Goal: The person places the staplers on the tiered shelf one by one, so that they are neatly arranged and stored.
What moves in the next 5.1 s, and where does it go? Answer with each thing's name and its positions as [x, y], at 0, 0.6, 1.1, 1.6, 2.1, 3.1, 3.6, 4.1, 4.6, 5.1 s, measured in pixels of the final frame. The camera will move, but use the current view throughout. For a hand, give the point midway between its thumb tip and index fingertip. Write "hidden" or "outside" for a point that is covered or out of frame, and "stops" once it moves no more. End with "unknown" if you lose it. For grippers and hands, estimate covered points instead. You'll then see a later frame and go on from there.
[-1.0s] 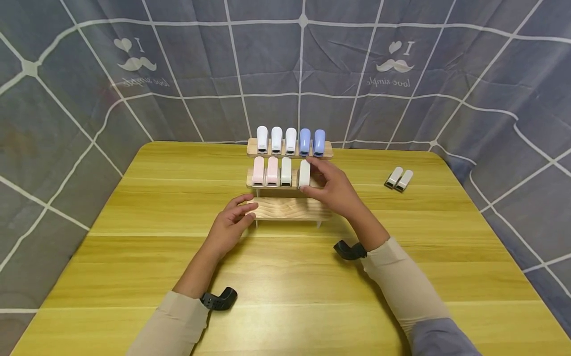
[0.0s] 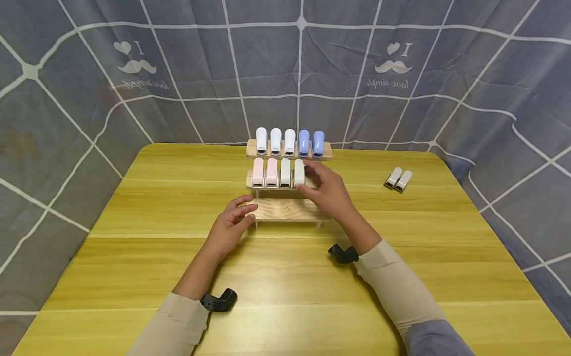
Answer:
right hand: [296, 174] [296, 174] [313, 179] [362, 178] [405, 175] stops

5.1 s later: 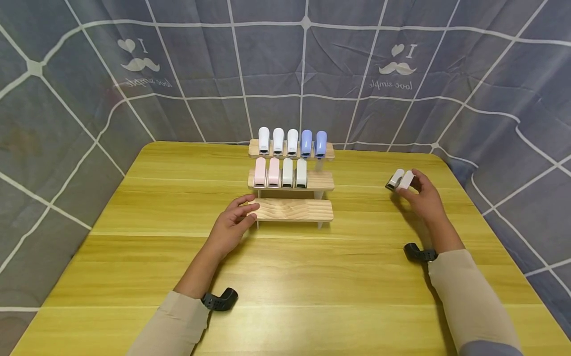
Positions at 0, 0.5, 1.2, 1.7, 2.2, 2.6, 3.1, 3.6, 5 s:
pale green mini stapler: [405, 181] [395, 177] [357, 176] [338, 178] [322, 180] [317, 179] [315, 177] stops
right hand: [404, 177] [393, 174] [354, 173] [334, 176] [319, 179] [312, 178] [311, 176] stops

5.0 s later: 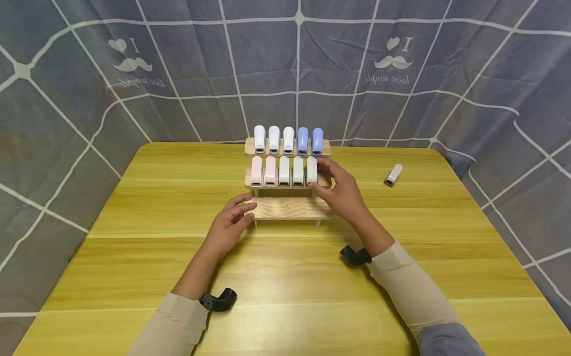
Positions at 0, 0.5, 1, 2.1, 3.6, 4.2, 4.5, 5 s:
pale green mini stapler: [393, 175] [393, 175] [393, 175] [393, 174] [385, 174] [372, 170] [359, 168] [335, 172]
right hand: [310, 171] [349, 166] [387, 165] [393, 171] [386, 170] [372, 167] [358, 166] [333, 169]

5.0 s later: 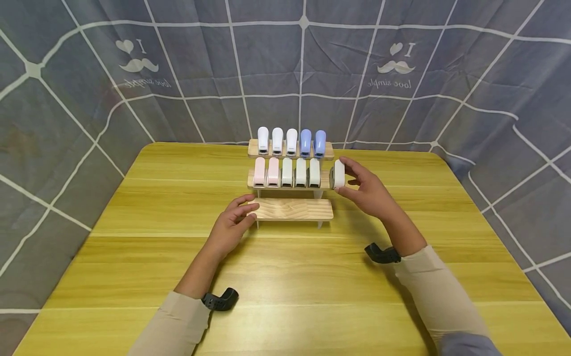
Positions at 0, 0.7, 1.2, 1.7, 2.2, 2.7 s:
pale green mini stapler: [338, 175] [327, 174] [327, 173] [326, 173] [326, 172] hidden
right hand: [335, 172] [324, 171] stops

